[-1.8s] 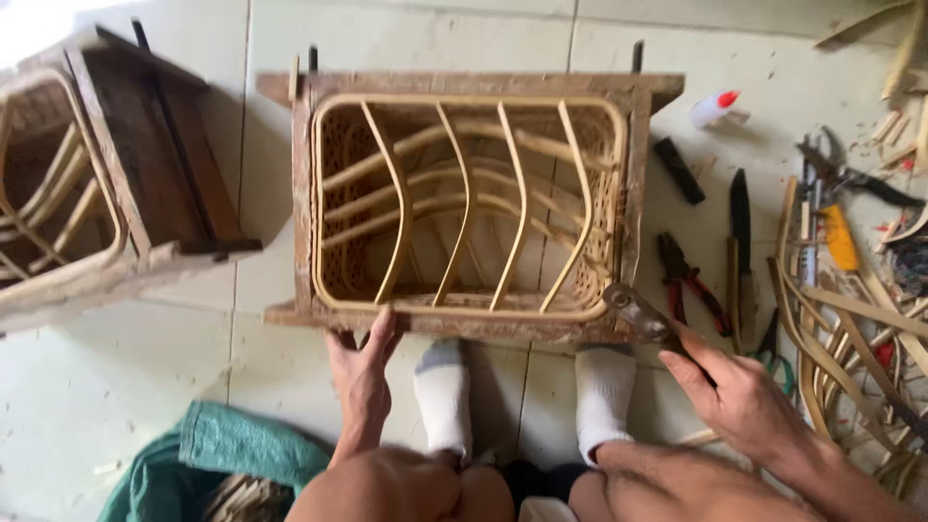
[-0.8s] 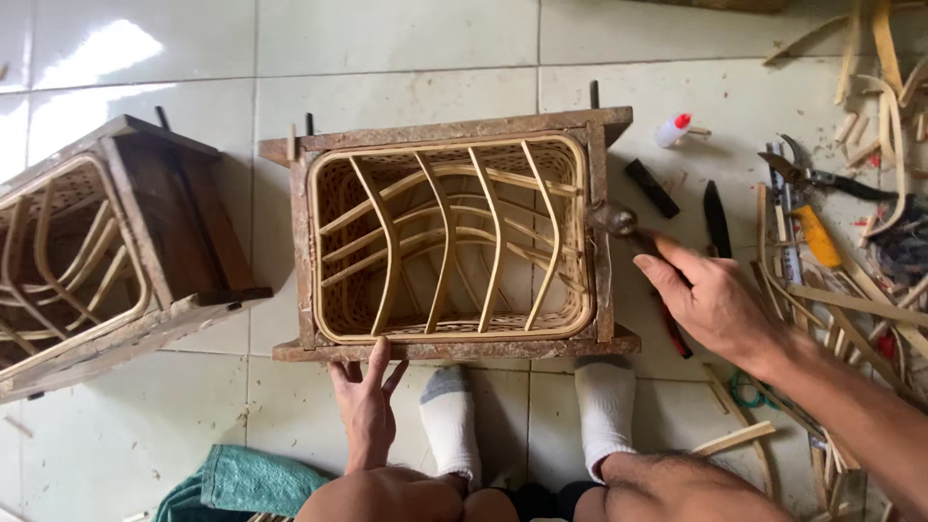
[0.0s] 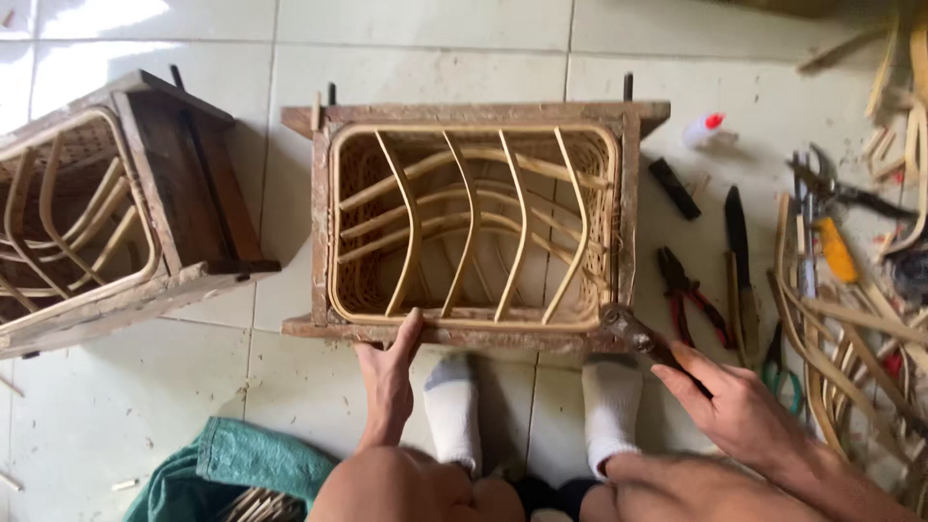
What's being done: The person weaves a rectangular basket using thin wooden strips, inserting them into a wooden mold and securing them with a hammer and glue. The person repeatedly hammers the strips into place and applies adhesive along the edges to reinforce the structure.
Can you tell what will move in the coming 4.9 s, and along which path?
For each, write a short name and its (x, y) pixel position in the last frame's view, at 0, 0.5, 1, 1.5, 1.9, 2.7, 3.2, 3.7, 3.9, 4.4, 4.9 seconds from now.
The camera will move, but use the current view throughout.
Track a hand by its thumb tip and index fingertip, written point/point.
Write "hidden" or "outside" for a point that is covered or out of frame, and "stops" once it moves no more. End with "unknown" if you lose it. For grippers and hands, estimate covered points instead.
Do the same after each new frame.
wooden mold with woven basket: (474, 226) (469, 157) (460, 151) (456, 160) (448, 144) (465, 154) (455, 184) (462, 187) (443, 193) stops
hammer with dark wooden handle: (687, 373) (717, 154) (683, 291) (580, 339) (521, 317) (574, 354) (696, 399) (691, 368) (728, 306) (632, 121) (574, 97)
left hand: (412, 322)/(397, 312) (371, 213)/(345, 189) (405, 263)/(367, 225) (411, 298)/(398, 268) (441, 333)/(386, 287) (432, 345)/(390, 294) (449, 343)/(426, 308) (457, 341)/(431, 310) (452, 352)/(428, 323) (450, 354)/(419, 317) (450, 356)/(418, 320)
right hand: (667, 379)/(666, 344) (680, 125)/(695, 124) (647, 260)/(659, 261) (555, 344)/(539, 294) (510, 335)/(486, 288) (566, 362)/(540, 324) (700, 391)/(688, 372) (671, 351)/(687, 329) (713, 312)/(720, 305) (584, 87)/(580, 77) (516, 66)/(512, 44)

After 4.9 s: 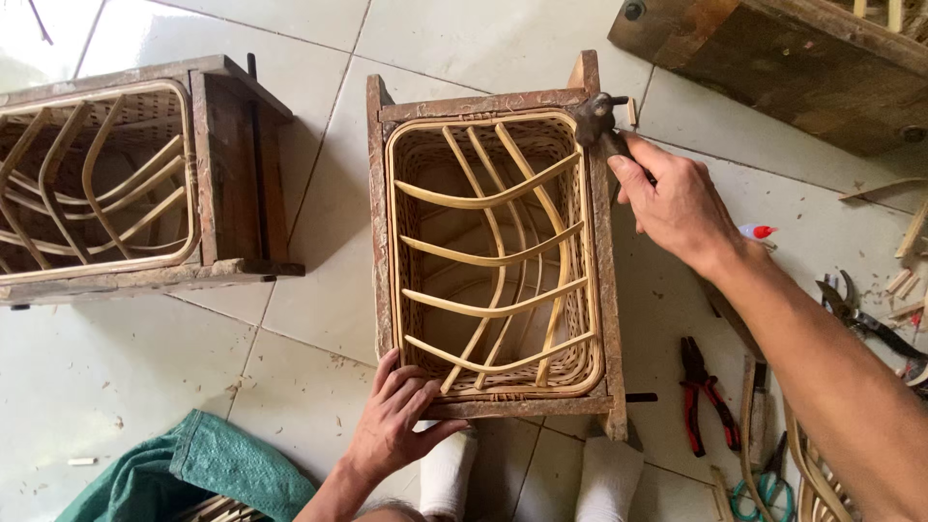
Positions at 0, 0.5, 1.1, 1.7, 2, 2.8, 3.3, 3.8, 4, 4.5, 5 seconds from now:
wooden mold with woven basket: (496, 257) (493, 258) (486, 263) (481, 264) (477, 260) (483, 246) (486, 262) (527, 277) (512, 273) (489, 273) (515, 280)
hammer with dark wooden handle: (660, 210) (646, 217) (454, 185) (431, 180) (439, 176) (187, 302) (377, 317) (797, 410) (730, 387) (622, 330) (622, 330)
small glue bottle with red nozzle: (754, 233) (754, 233) (754, 233) (754, 233) (754, 233) (754, 233) (754, 233) (754, 233) (754, 233) (754, 233) (832, 148)
left hand: (463, 423)/(440, 380) (463, 421)/(441, 376) (388, 346)/(379, 313) (387, 349)/(380, 312) (386, 349)/(378, 314) (385, 341)/(378, 305) (416, 369)/(379, 322) (496, 441)/(476, 381) (485, 434)/(468, 375) (471, 430)/(448, 374) (451, 404)/(414, 354)
right hand: (612, 165)/(609, 138) (619, 166)/(614, 152) (464, 117)/(473, 137) (474, 111)/(474, 115) (482, 107)/(487, 123) (354, 274)/(336, 228) (399, 302)/(386, 261) (718, 343)/(734, 322) (663, 349)/(674, 330) (718, 253)/(770, 245) (834, 167)/(815, 132)

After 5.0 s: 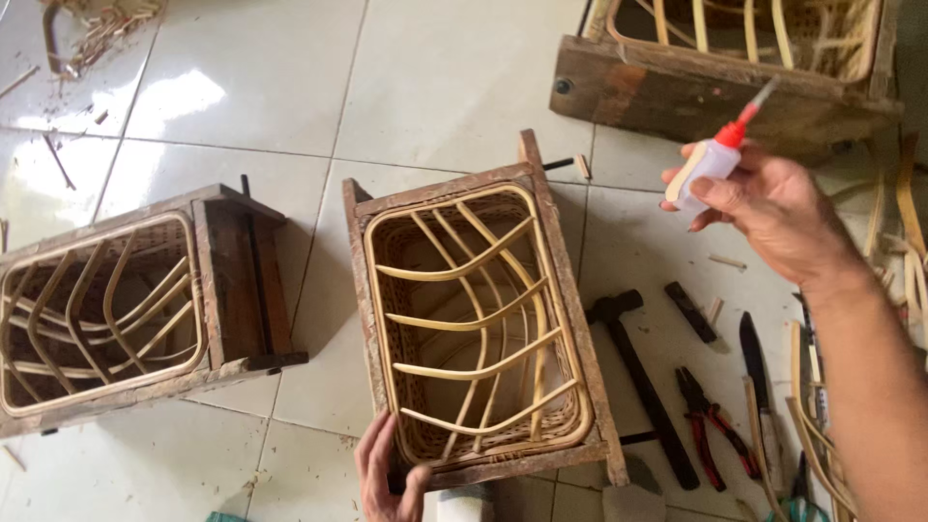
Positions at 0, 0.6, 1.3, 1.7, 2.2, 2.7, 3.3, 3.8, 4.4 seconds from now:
small glue bottle with red nozzle: (706, 170) (461, 203) (406, 200) (405, 200) (439, 194) (465, 186) (491, 184) (498, 179) (520, 175)
left hand: (430, 457)/(391, 413) (372, 237)/(326, 221) (365, 248)/(329, 231) (363, 248)/(329, 229) (369, 248)/(337, 229) (371, 249)/(336, 230) (375, 250)/(328, 232) (375, 252)/(329, 234) (376, 248)/(357, 229)
right hand: (710, 186)/(694, 157) (463, 226)/(463, 191) (419, 214)/(410, 187) (419, 207)/(411, 190) (450, 207)/(444, 182) (476, 199)/(469, 174) (504, 191)/(499, 169) (510, 190)/(501, 168) (533, 185)/(527, 160)

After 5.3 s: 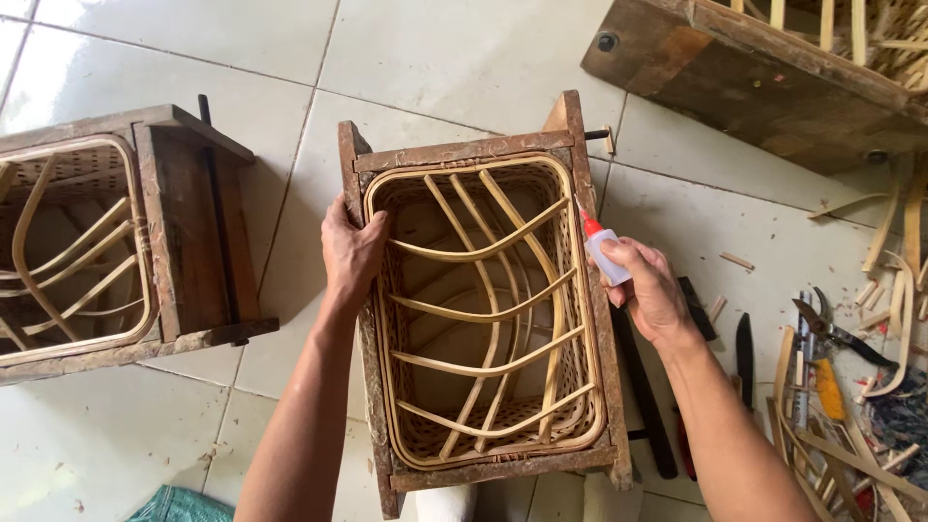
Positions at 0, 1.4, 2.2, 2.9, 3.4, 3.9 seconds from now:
small glue bottle with red nozzle: (605, 252) (610, 315) (626, 416) (620, 444) (627, 486) (637, 482)
left hand: (381, 212)/(364, 193) (380, 216)/(366, 197) (384, 217)/(365, 198) (367, 278)/(361, 257) (441, 507)/(374, 451) (442, 494)/(373, 442)
right hand: (612, 244)/(598, 254) (613, 316)/(607, 330) (628, 414)/(618, 412) (623, 442)/(616, 448) (624, 488)/(617, 485) (644, 503)/(642, 462)

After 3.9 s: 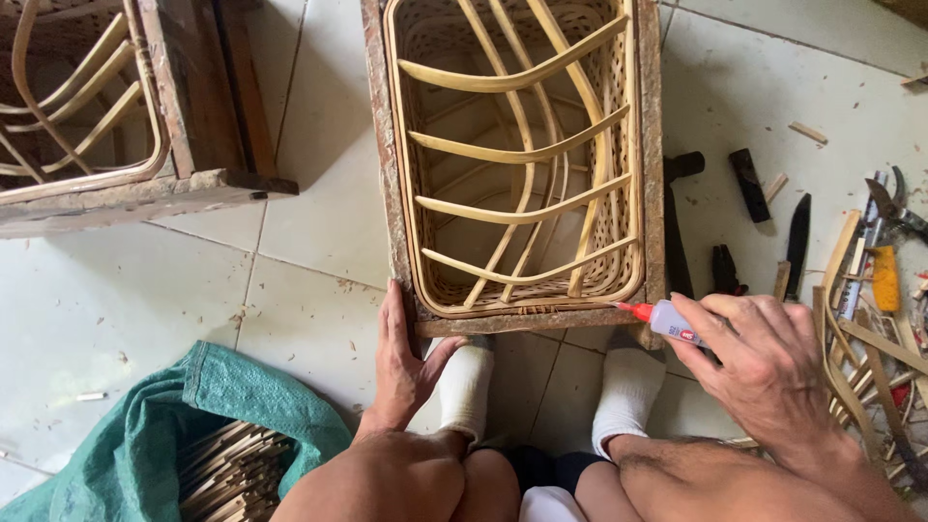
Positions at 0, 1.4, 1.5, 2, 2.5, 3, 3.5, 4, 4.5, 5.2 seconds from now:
wooden mold with woven basket: (516, 148) (531, 155) (526, 154) (530, 150) (525, 147) (512, 142) (512, 137) (503, 129) stops
small glue bottle with red nozzle: (671, 320) (592, 328) (593, 330) (558, 330) (519, 339) (500, 334) (446, 252) (394, 250) (385, 180) (381, 108)
left hand: (461, 341)/(390, 283) (444, 324)/(408, 276) (442, 326)/(405, 277) (442, 326)/(405, 278) (421, 319)/(396, 282) (415, 316)/(395, 281) (420, 316)/(397, 276) (427, 307)/(393, 274) (424, 305)/(390, 274) (424, 301)/(388, 268)
right hand: (677, 343)/(679, 298) (607, 348)/(595, 303) (607, 348)/(595, 307) (571, 348)/(562, 307) (529, 352)/(520, 316) (509, 352)/(502, 312) (487, 245)/(433, 222) (414, 230)/(380, 223) (396, 146)/(370, 154) (389, 68)/(368, 77)

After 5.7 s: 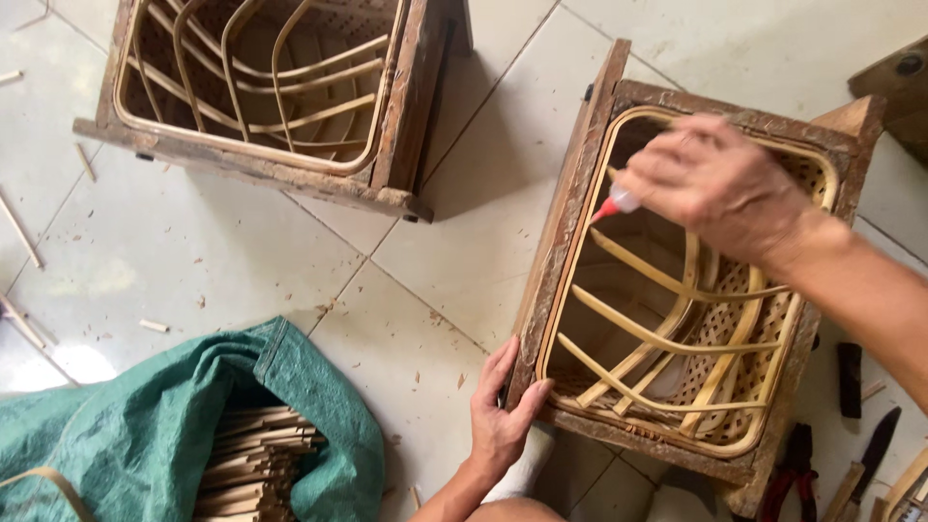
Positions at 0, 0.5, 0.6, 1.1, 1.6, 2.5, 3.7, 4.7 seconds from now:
wooden mold with woven basket: (687, 278) (684, 284) (683, 285) (682, 284) (678, 286) (675, 282) (662, 286) (649, 288)
small glue bottle with red nozzle: (621, 200) (626, 166) (629, 158) (641, 111) (673, 80) (716, 109) (835, 145) (876, 243)
left hand: (544, 387)/(516, 340) (543, 388)/(517, 339) (543, 387)/(517, 339) (543, 386)/(514, 339) (541, 386)/(512, 340) (539, 382)/(513, 338) (530, 377)/(510, 339) (522, 373)/(506, 336)
right hand: (643, 186)/(626, 177) (647, 149)/(632, 146) (651, 136)/(637, 135) (665, 97)/(645, 89) (689, 63)/(692, 54) (722, 126)/(743, 102) (830, 164)/(856, 131) (879, 249)/(853, 251)

